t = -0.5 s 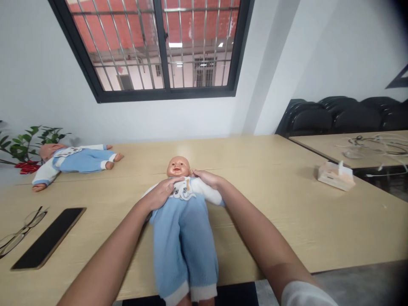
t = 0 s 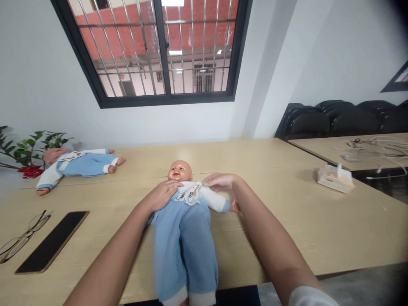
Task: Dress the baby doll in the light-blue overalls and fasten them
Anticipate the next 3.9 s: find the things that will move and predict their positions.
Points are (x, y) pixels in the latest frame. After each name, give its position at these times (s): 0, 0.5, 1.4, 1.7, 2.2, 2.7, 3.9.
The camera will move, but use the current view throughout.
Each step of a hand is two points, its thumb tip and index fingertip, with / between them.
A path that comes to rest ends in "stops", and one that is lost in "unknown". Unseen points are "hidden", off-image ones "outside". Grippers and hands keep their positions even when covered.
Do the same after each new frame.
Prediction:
baby doll in white top: (182, 199) (185, 199) (178, 203) (178, 204) (176, 206) (174, 208) (165, 211)
light-blue overalls: (184, 238) (181, 231) (184, 233) (184, 236) (183, 235) (190, 273) (221, 302)
left hand: (178, 185)/(185, 187) (188, 178)/(195, 180) (189, 184)/(190, 183) (190, 184)/(190, 181) (189, 184)/(190, 180) (187, 181)/(188, 178) (203, 287)/(198, 269)
right hand: (203, 186)/(202, 187) (193, 183)/(195, 183) (214, 216)/(223, 216) (200, 239)/(197, 229) outside/(195, 295) (214, 298)/(206, 281) outside

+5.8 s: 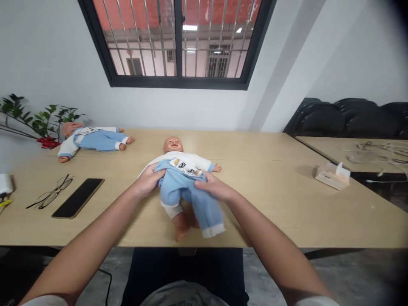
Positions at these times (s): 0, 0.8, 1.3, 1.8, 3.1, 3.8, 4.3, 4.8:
light-blue overalls: (186, 187) (184, 194) (192, 195) hidden (158, 231) (172, 216) (180, 201) (177, 187)
left hand: (171, 169)/(175, 164) (174, 178)/(179, 170) (175, 191)/(182, 181) unknown
right hand: (193, 181)/(184, 175) (185, 192)/(179, 183) (193, 184)/(182, 182) (180, 193)/(173, 196) (168, 198)/(165, 197) (170, 202)/(163, 192) (179, 183)/(172, 181) (188, 167)/(182, 170)

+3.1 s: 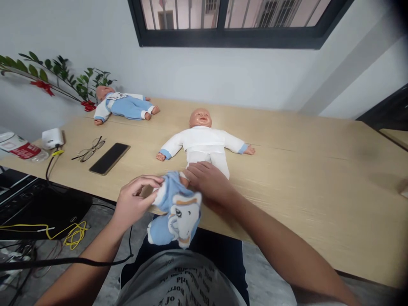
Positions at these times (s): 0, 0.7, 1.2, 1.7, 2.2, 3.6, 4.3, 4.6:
light-blue overalls: (175, 210) (191, 198) (202, 185) (200, 168) (207, 167) (215, 175) (217, 173) (219, 186)
left hand: (157, 190)/(156, 192) (178, 185)/(160, 173) (177, 199)/(160, 188) (168, 204)/(168, 196) (170, 211)/(175, 205) (209, 172)/(223, 164) (224, 168)/(220, 166) (211, 188)/(225, 188)
right hand: (189, 178)/(185, 177) (191, 184)/(184, 171) (204, 165)/(196, 161) (216, 148)/(208, 150) (222, 149)/(220, 151) (222, 176)/(217, 158) (229, 184)/(228, 184) (236, 162)/(233, 162)

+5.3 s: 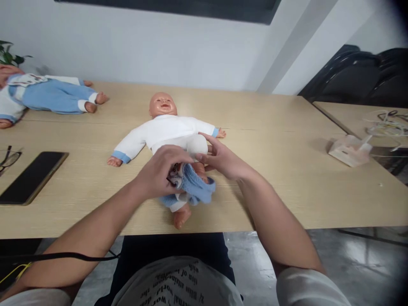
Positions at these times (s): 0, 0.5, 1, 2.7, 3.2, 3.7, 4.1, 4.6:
baby doll in white top: (171, 138) (173, 137) (173, 138) (172, 142) (167, 143) (165, 153) (166, 169) (178, 162)
light-blue overalls: (191, 185) (196, 174) (197, 168) (187, 166) (183, 165) (184, 162) (189, 164) (186, 177)
left hand: (190, 186)/(189, 166) (191, 175)/(190, 171) (186, 171)/(191, 157) (164, 173)/(161, 167) (152, 163)/(159, 157) (166, 180)/(166, 173) (158, 158)/(158, 157) (163, 183)/(157, 168)
right hand: (196, 155)/(194, 133) (194, 150)/(198, 134) (204, 140)/(195, 136) (190, 206)/(189, 184) (201, 196)/(204, 183) (225, 167)/(228, 166) (228, 250)/(238, 233) (161, 258)/(169, 244)

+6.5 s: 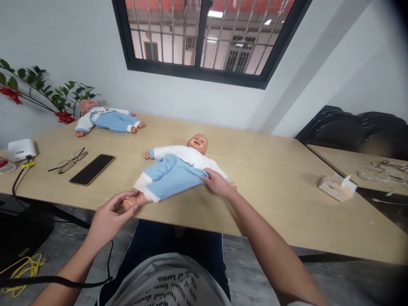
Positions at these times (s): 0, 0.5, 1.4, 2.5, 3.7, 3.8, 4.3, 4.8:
baby doll in white top: (184, 165) (186, 164) (195, 163) (187, 159) stops
light-blue overalls: (173, 177) (178, 175) (195, 177) (191, 178) stops
left hand: (138, 204)/(135, 194) (147, 214)/(145, 203) (178, 166)/(177, 163) (175, 155)/(175, 154) (178, 157)/(178, 158) (180, 158)/(179, 160) (179, 156)/(179, 160) (177, 161)/(176, 155)
right hand: (201, 174)/(199, 175) (205, 171)/(213, 162) (212, 171)/(213, 160) (188, 162)/(187, 159) (188, 147)/(184, 147) (188, 147)/(184, 149) (185, 149)/(187, 154) (186, 149)/(188, 157)

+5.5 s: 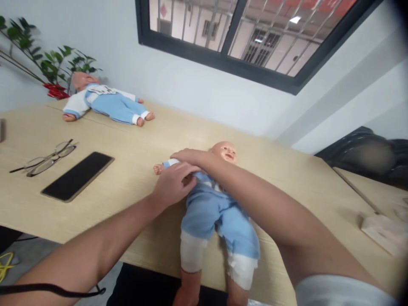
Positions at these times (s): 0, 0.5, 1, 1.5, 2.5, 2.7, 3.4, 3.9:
baby doll in white top: (214, 189) (215, 189) (220, 193) stops
left hand: (192, 176)/(200, 172) (189, 172)/(195, 170) (185, 168)/(190, 164) (185, 166)/(188, 163) (188, 166)/(188, 166) (189, 165)/(187, 165) (185, 168)/(184, 163) (183, 173)/(185, 163)
right hand: (179, 167)/(174, 164) (202, 153)/(196, 139) (215, 170)/(202, 165) (193, 171)/(196, 173) (206, 164)/(209, 167) (209, 176)/(206, 164) (207, 167)/(199, 171) (204, 172)/(199, 167)

